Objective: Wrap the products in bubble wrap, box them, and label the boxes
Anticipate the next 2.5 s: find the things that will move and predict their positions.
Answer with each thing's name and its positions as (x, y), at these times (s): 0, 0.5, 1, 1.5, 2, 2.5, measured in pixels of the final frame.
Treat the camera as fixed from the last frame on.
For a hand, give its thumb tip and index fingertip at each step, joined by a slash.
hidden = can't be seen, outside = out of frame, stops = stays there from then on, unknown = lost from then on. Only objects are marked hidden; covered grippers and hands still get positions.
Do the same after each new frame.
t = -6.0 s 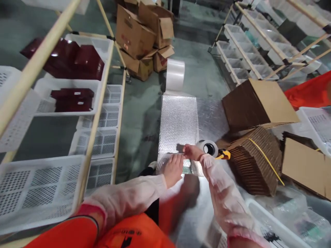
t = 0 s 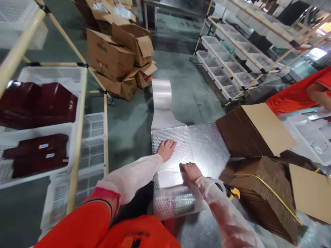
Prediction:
green and pink product box: (177, 202) (184, 215) (192, 229) (201, 246) (205, 241) outside
bubble wrap sheet: (172, 148) (173, 147) (171, 147) (173, 152) (174, 160) (174, 160)
yellow tape dispenser: (228, 190) (228, 190) (228, 190) (228, 190) (227, 208) outside
left hand: (173, 150)/(176, 143) (173, 150)/(176, 144) (174, 150)/(177, 143) (177, 153)/(179, 144) (221, 210)/(226, 199) (224, 238)/(232, 213)

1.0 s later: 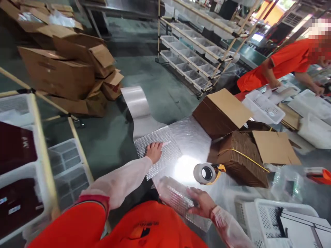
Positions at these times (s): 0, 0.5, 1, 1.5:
green and pink product box: (196, 211) (206, 220) (208, 215) (207, 223)
bubble wrap sheet: (157, 148) (159, 152) (162, 158) (162, 158)
yellow tape dispenser: (208, 173) (208, 173) (215, 181) (241, 223)
left hand: (161, 151)/(163, 143) (165, 151)/(164, 143) (214, 185)/(216, 175) (216, 204)/(219, 183)

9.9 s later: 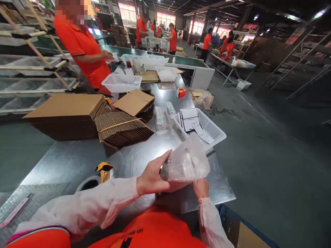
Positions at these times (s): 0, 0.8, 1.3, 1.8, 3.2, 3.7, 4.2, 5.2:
green and pink product box: (185, 163) (183, 163) (176, 175) (174, 183) (168, 180) stops
small open cardboard box: hidden (172, 190) (169, 176) (170, 183) (170, 175) (169, 177) (167, 180) (166, 177)
white Chanel paper bag: (190, 118) (190, 118) (190, 118) (190, 118) (192, 115) (188, 114) (163, 153) (171, 169)
left hand: (177, 183)/(174, 151) (177, 182)/(176, 160) (168, 187)/(171, 168) (167, 192)/(171, 176) (189, 112)/(185, 106) (182, 114)/(181, 111) (147, 145)/(149, 143) (158, 167)/(163, 171)

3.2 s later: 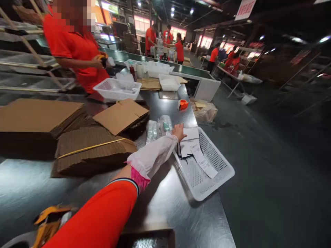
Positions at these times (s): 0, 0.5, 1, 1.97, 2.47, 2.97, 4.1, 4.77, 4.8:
small open cardboard box: (145, 240) outside outside outside outside outside hidden hidden hidden
white Chanel paper bag: (189, 138) (184, 136) (128, 222) outside (151, 230) (138, 245) (157, 187) (118, 244) (119, 245)
left hand: (186, 135)/(182, 126) (177, 138)/(176, 133) (81, 237)/(100, 212) outside outside/(118, 236) outside outside/(86, 173) outside/(113, 242) outside/(113, 244)

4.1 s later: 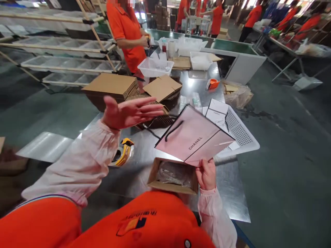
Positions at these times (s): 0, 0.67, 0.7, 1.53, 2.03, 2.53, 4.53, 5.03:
small open cardboard box: (173, 176) (173, 176) (173, 176) (173, 176) (173, 172) (178, 170) stops
white Chanel paper bag: (194, 136) (176, 151) (177, 151) (180, 151) (175, 157) (186, 149) (177, 173) (181, 176)
left hand: (143, 100)/(164, 107) (170, 158)/(175, 148) (170, 158)/(175, 149) (182, 179)/(183, 154) (165, 158)/(171, 162) unknown
right hand: (201, 157)/(203, 153) (194, 170)/(196, 146) (194, 171)/(196, 146) (178, 179)/(177, 167) (198, 169)/(200, 159) (197, 173)/(201, 158) unknown

